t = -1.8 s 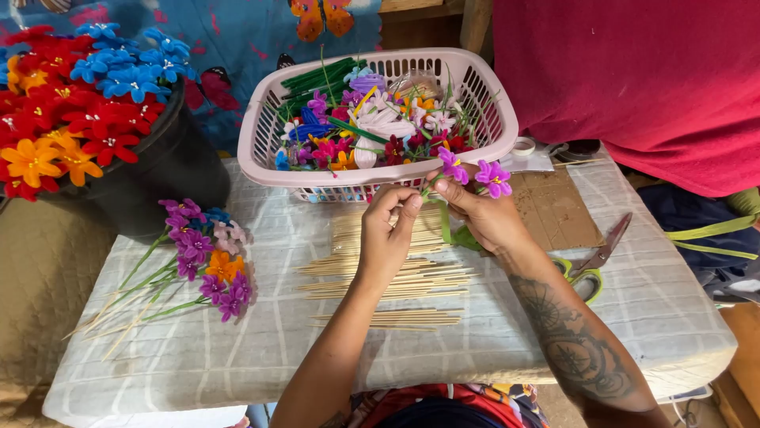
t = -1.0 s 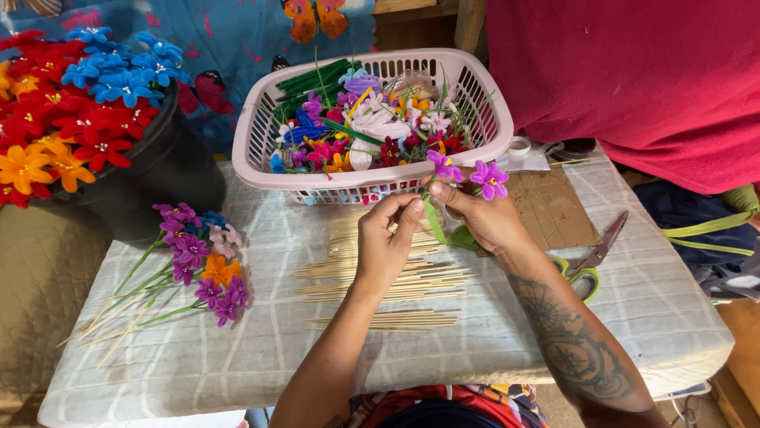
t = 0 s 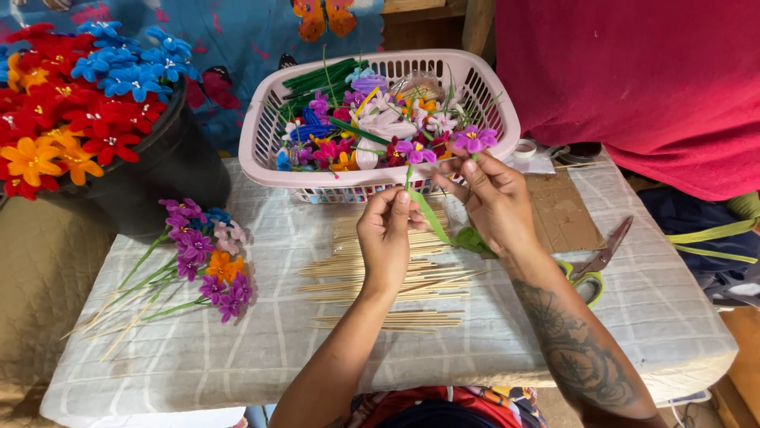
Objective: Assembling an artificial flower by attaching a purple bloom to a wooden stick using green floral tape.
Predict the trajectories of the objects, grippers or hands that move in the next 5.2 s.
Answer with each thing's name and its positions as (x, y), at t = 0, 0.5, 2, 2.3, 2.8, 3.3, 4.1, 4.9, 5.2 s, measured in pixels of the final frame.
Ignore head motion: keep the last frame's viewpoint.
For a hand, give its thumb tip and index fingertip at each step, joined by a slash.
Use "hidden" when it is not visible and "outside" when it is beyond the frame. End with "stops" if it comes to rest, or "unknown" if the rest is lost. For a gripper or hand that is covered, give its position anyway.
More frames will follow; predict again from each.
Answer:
purple flower sprig on wooden stick: (414, 159) (424, 160) (438, 167) (439, 166) (439, 165) (459, 173) (448, 170) (427, 158) (434, 167)
green floral tape roll with loose strip: (470, 240) (469, 240) (466, 240) (467, 241) (467, 241) (478, 241) (471, 242) (488, 242) (481, 243)
left hand: (403, 195)/(410, 193) (412, 197)/(418, 191) (414, 200)/(420, 195) (420, 201)/(425, 196) (415, 200)/(421, 195) (434, 207)/(440, 202) (422, 201)/(432, 201) (399, 193)/(406, 196) (404, 194)/(415, 196)
right hand: (463, 160)/(450, 149) (459, 167)/(457, 155) (440, 185)/(453, 169) (441, 184)/(449, 175) (439, 187)/(436, 180) (438, 206)/(434, 196) (428, 200)/(428, 195) (444, 204)/(443, 196) (435, 202)/(431, 188)

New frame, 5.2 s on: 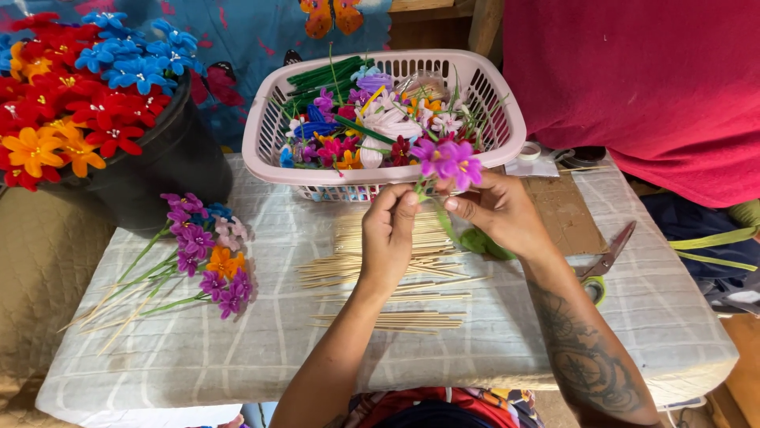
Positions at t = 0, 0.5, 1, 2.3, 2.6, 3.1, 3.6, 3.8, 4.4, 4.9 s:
purple flower sprig on wooden stick: (442, 166) (479, 189) (474, 178) (468, 177) (462, 171) (456, 156) (450, 159) (452, 157) (464, 166) (464, 164)
green floral tape roll with loose strip: (487, 244) (488, 243) (485, 244) (475, 240) (469, 241) (468, 240) (472, 245) (476, 247) (473, 246) (468, 241)
left hand: (411, 193)/(421, 195) (445, 209)/(451, 207) (434, 203)/(441, 204) (433, 202)/(422, 174) (432, 202)/(435, 197) (432, 205)/(434, 197) (417, 197)/(425, 202) (421, 199)/(431, 201) (430, 213)/(438, 230) (441, 212)/(445, 215)
right hand: (442, 201)/(438, 187) (450, 209)/(451, 194) (437, 220)/(433, 187) (438, 204)/(436, 194) (432, 203)/(431, 197) (433, 195)/(434, 198) (428, 201)/(432, 194) (434, 199)/(438, 192) (437, 211)/(436, 201) (438, 199)/(443, 202)

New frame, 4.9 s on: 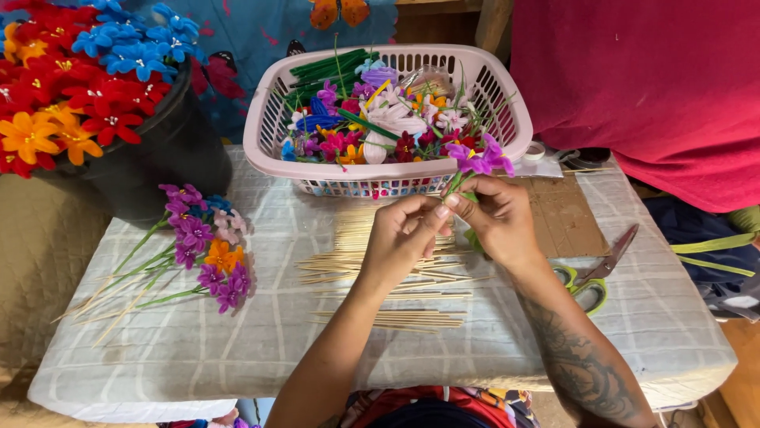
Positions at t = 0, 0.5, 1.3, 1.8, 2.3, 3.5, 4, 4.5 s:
purple flower sprig on wooden stick: (474, 163) (480, 169) (460, 153) (460, 159) (472, 163) (457, 171) stops
green floral tape roll with loose strip: (475, 241) (490, 246) (477, 242) (484, 244) (480, 241) (481, 247) (483, 245) (529, 238)
left hand: (448, 212)/(452, 215) (439, 206)/(449, 227) (438, 203)/(445, 207) (433, 201)/(442, 219) (447, 205)/(456, 223) (433, 209)/(439, 217) (432, 201)/(442, 217) (429, 208)/(435, 231)
right hand: (446, 198)/(450, 201) (452, 207)/(454, 197) (444, 197)/(449, 191) (442, 203)/(443, 194) (444, 198)/(445, 197) (430, 207)/(431, 199) (440, 201)/(442, 197) (435, 202)/(432, 198)

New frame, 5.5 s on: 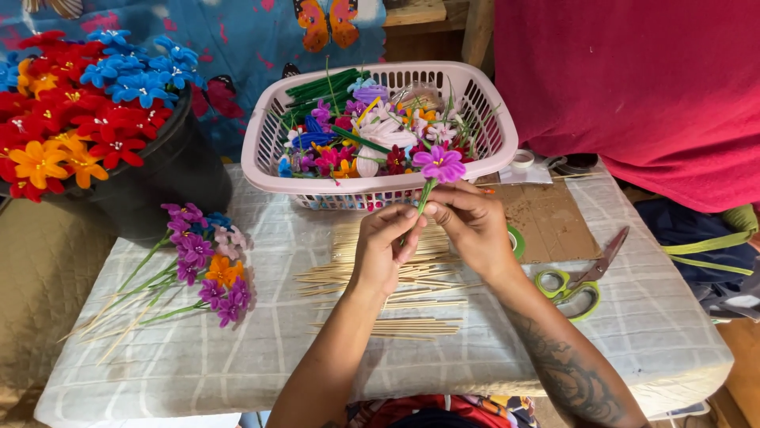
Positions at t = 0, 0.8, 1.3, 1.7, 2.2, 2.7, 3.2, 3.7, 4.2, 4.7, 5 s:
purple flower sprig on wooden stick: (437, 170) (434, 166) (446, 168) (457, 168) (440, 165) (449, 173) (444, 164) (425, 161) (380, 166) (342, 160) (357, 159)
green floral tape roll with loose strip: (512, 243) (510, 240) (512, 244) (511, 246) (510, 245) (514, 242) (492, 243) (492, 244) (470, 245) (491, 240) (491, 240)
left hand: (413, 211)/(422, 217) (414, 209)/(428, 223) (422, 205)/(433, 227) (427, 209)/(426, 202) (412, 208)/(424, 213) (421, 208)/(434, 226) (428, 211)/(420, 192) (407, 203)/(412, 194) (363, 193)/(369, 188) (329, 189)/(336, 187) (341, 189)/(343, 186)
right hand: (426, 206)/(422, 196) (424, 202)/(417, 194) (423, 204)/(418, 203) (429, 196)/(429, 198) (422, 201)/(423, 198) (421, 210)/(420, 204) (424, 205)/(421, 194) (426, 209)/(415, 199) (431, 216)/(413, 205) (444, 186)/(431, 178) (434, 125)/(425, 122)

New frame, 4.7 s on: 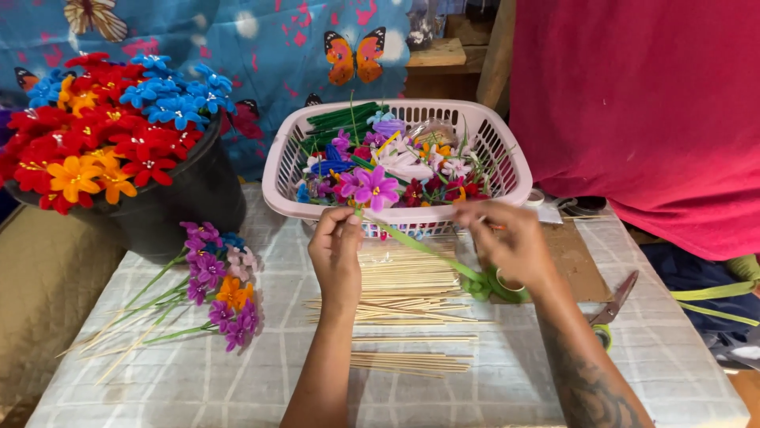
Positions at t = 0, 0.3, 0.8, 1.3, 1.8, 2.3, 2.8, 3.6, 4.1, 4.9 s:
purple flower sprig on wooden stick: (367, 191) (381, 191) (394, 193) (394, 189) (409, 189) (423, 194) (435, 199) (479, 223) (480, 234) (476, 211)
single purple bloom with thin stem: hidden hidden hidden (443, 140) (501, 170) (519, 210) (520, 196) (504, 197) (499, 204) (483, 178)
left hand: (353, 219)/(358, 217) (363, 219)/(365, 216) (374, 219)/(377, 217) (371, 217)/(374, 215) (386, 222)/(387, 206) (404, 228)/(405, 214) (410, 229)/(413, 217) (444, 243)/(445, 233) (446, 245)/(447, 235) (441, 238)/(447, 226)
right hand: (465, 222)/(453, 213) (452, 161)/(444, 158) (434, 168)/(431, 164) (452, 139)/(444, 129) (512, 163)/(501, 155) (545, 214)/(515, 191) (511, 209)/(515, 179) (498, 204)/(502, 178) (494, 214)/(492, 186) (497, 226)/(483, 189)

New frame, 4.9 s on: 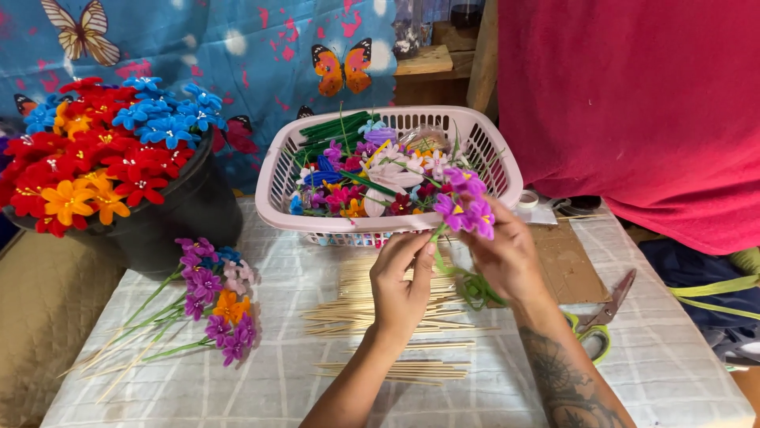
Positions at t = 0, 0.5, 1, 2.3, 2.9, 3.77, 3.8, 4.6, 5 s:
purple flower sprig on wooden stick: (461, 216) (478, 237) (476, 242) (463, 233) (460, 231) (455, 230) (455, 229) (440, 220) (435, 204)
single purple bloom with thin stem: (465, 184) (489, 201) (485, 206) (477, 209) (473, 208) (467, 205) (466, 202) (456, 194) (447, 176)
left hand: (426, 245)/(432, 233) (421, 251)/(437, 241) (416, 256)/(434, 244) (417, 250)/(422, 239) (417, 252)/(423, 242) (412, 251)/(419, 236) (412, 251)/(418, 235) (411, 248)/(414, 231) (419, 237)/(422, 224)
right hand: (483, 231)/(468, 194) (497, 230)/(483, 211) (484, 242)/(471, 220) (552, 223)/(547, 213) (466, 220)/(453, 198) (471, 212)/(454, 192) (472, 209)/(456, 190) (464, 203)/(445, 180) (455, 184)/(440, 162)

